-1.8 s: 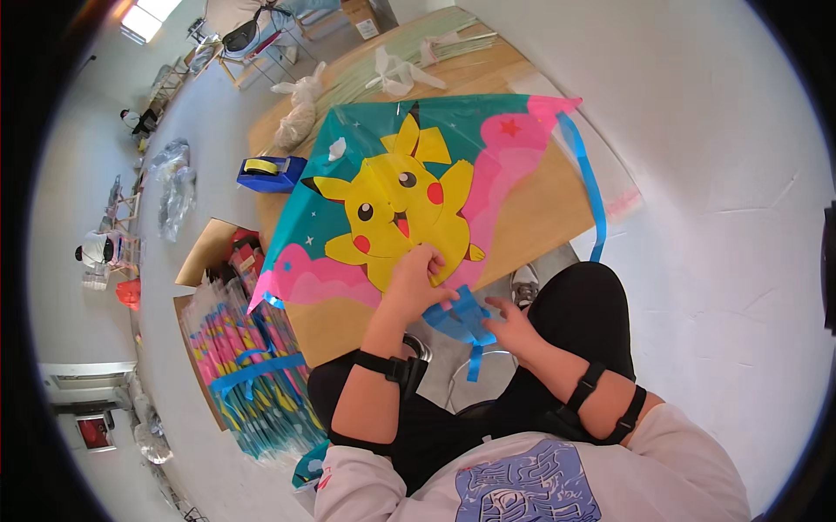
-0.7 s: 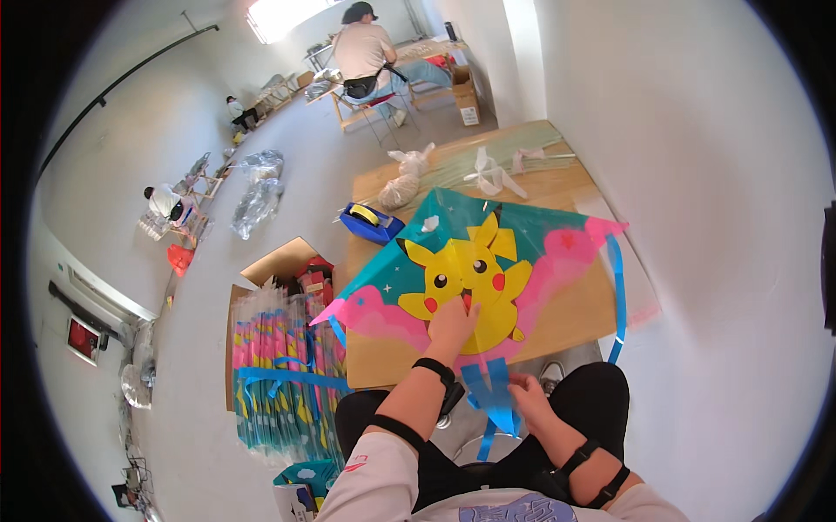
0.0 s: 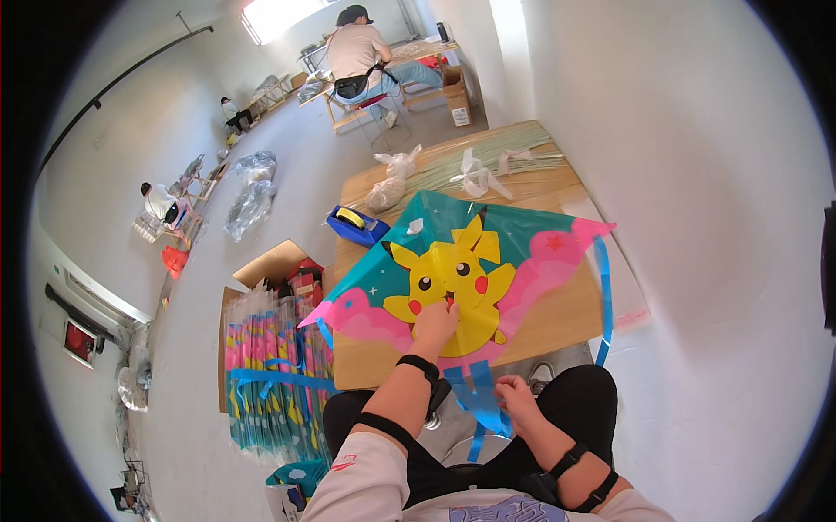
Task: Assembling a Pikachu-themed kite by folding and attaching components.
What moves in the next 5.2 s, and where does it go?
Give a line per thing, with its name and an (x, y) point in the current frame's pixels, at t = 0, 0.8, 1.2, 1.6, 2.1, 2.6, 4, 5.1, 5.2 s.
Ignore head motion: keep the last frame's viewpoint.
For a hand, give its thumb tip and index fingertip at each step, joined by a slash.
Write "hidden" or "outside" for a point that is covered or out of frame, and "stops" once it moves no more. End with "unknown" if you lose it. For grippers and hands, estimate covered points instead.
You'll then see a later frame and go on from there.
Pikachu kite with blue ribbon tails: (447, 277) (430, 308) (373, 268) (307, 232) (280, 264) (312, 288) (352, 308) (306, 327) (273, 343)
left hand: (456, 305)/(448, 315) (415, 326)/(407, 340) (379, 360)/(366, 376) (441, 354)/(422, 338) (282, 323)/(249, 309) (315, 359)/(302, 339) (302, 361)/(289, 350) (328, 316)/(329, 316) (316, 316)/(317, 314)
right hand: (495, 385)/(496, 381) (484, 385)/(482, 394) (492, 353)/(488, 362) (346, 278)/(363, 251) (309, 176)/(331, 156) (378, 191)/(392, 186) (454, 164)/(463, 178) (368, 422)/(347, 396) (368, 444)/(342, 408)

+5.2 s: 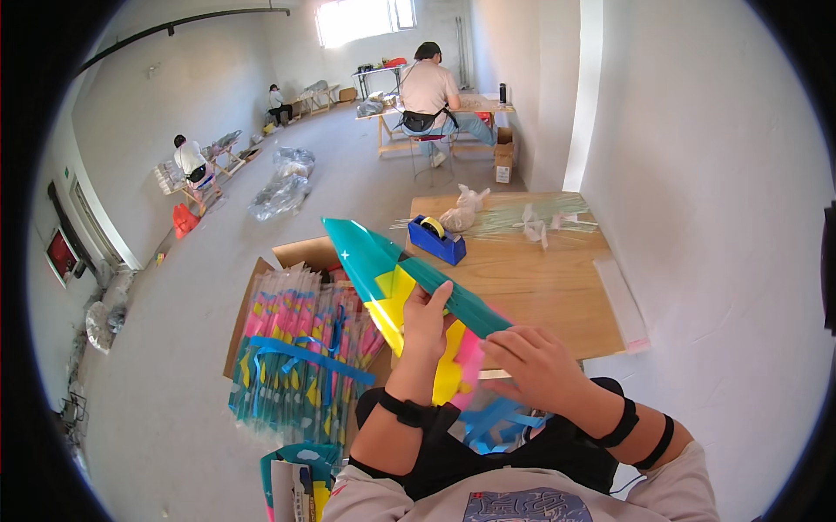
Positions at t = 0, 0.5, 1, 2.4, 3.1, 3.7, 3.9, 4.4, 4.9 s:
Pikachu kite with blue ribbon tails: (411, 294) (474, 335) (480, 341) (508, 320) (490, 330) (492, 324) (491, 325) (492, 319) (492, 310)
left hand: (447, 283)/(444, 283) (440, 285)/(436, 287) (449, 293)/(443, 293) (450, 339)/(443, 331) (431, 345)/(405, 330) (465, 345)/(455, 320) (465, 346)/(453, 321) (473, 347)/(454, 324) (477, 349)/(456, 326)
right hand: (493, 382)/(490, 343) (554, 356)/(557, 299) (555, 353)/(559, 319) (576, 252)/(569, 253) (533, 256)/(532, 256) (516, 249)/(516, 250) (513, 249)/(513, 250) (501, 245)/(502, 241) (510, 236)/(514, 223)

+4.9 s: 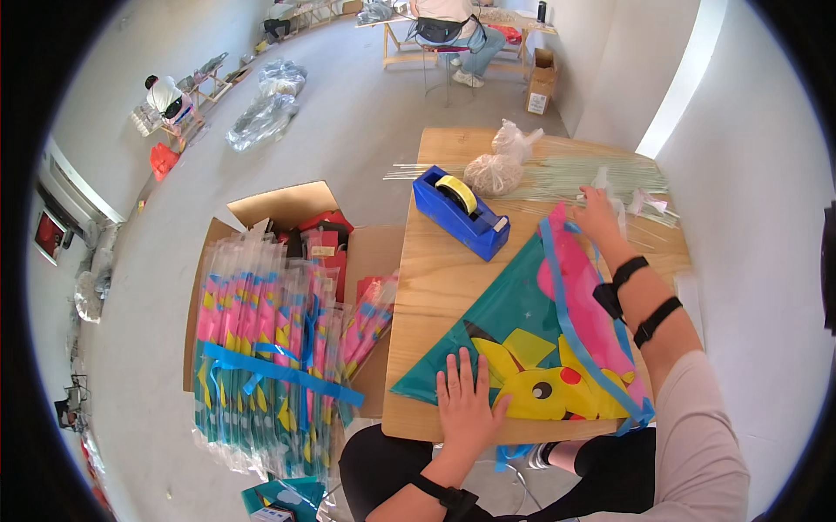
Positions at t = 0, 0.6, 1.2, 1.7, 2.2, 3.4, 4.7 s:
left hand: (508, 395)/(481, 358) (504, 388)/(480, 351) (493, 378)/(466, 340) (487, 375)/(466, 341) unknown
right hand: (570, 210)/(577, 189) (506, 420)/(510, 384) (544, 429)/(559, 396) (566, 428)/(583, 395) (580, 425)/(592, 392) (609, 422)/(622, 401) (644, 375)/(638, 369)

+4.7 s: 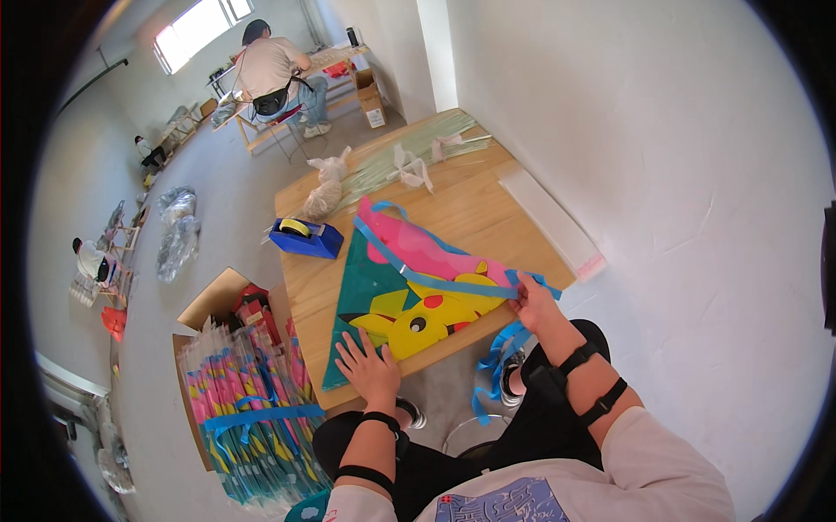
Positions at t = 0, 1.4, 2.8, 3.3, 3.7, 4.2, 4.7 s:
right hand: (520, 272)/(516, 271) (598, 250)/(588, 252) (468, 205)/(470, 203) (454, 200)/(451, 183) (447, 291)/(452, 280) (472, 226)/(474, 188) (490, 334)/(492, 299)

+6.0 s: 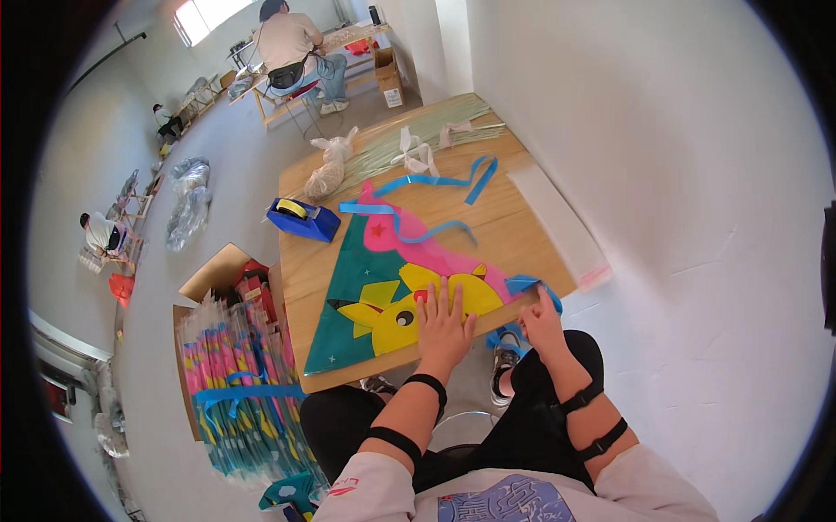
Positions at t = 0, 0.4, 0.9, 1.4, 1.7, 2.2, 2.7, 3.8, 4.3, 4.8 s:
right hand: (520, 311)/(532, 293) (524, 282)/(530, 275) (562, 240)/(556, 225) (477, 305)/(466, 293) (466, 313)/(457, 297) (462, 313)/(454, 293) (469, 304)/(459, 290) (483, 305)/(474, 282) (512, 281)/(515, 276) (514, 285)/(519, 279)

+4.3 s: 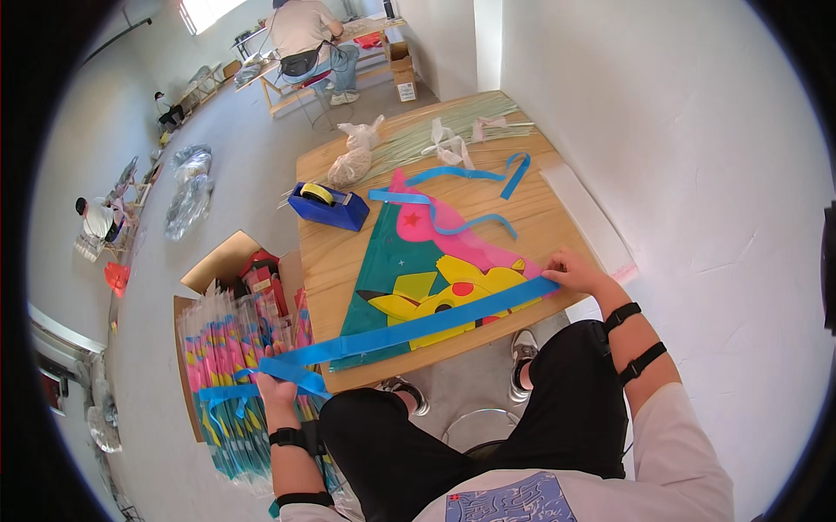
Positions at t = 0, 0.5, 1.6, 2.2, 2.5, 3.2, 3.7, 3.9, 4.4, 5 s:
left hand: (264, 354)/(266, 347) (264, 358)/(266, 350) (264, 385)/(267, 380) (357, 359)/(348, 339) (356, 360)/(338, 349) (347, 362)/(320, 362) (343, 360)/(324, 356) (342, 362)/(330, 352) (343, 367)/(331, 355) (349, 367)/(333, 354)
right hand: (543, 277)/(544, 273) (544, 281)/(548, 276) (545, 281)/(550, 270) (547, 280)/(553, 270) (546, 281)/(551, 269) (544, 282)/(549, 272) (543, 283)/(549, 274) (544, 283)/(550, 274) (543, 282)/(549, 274) (525, 272)/(526, 259)

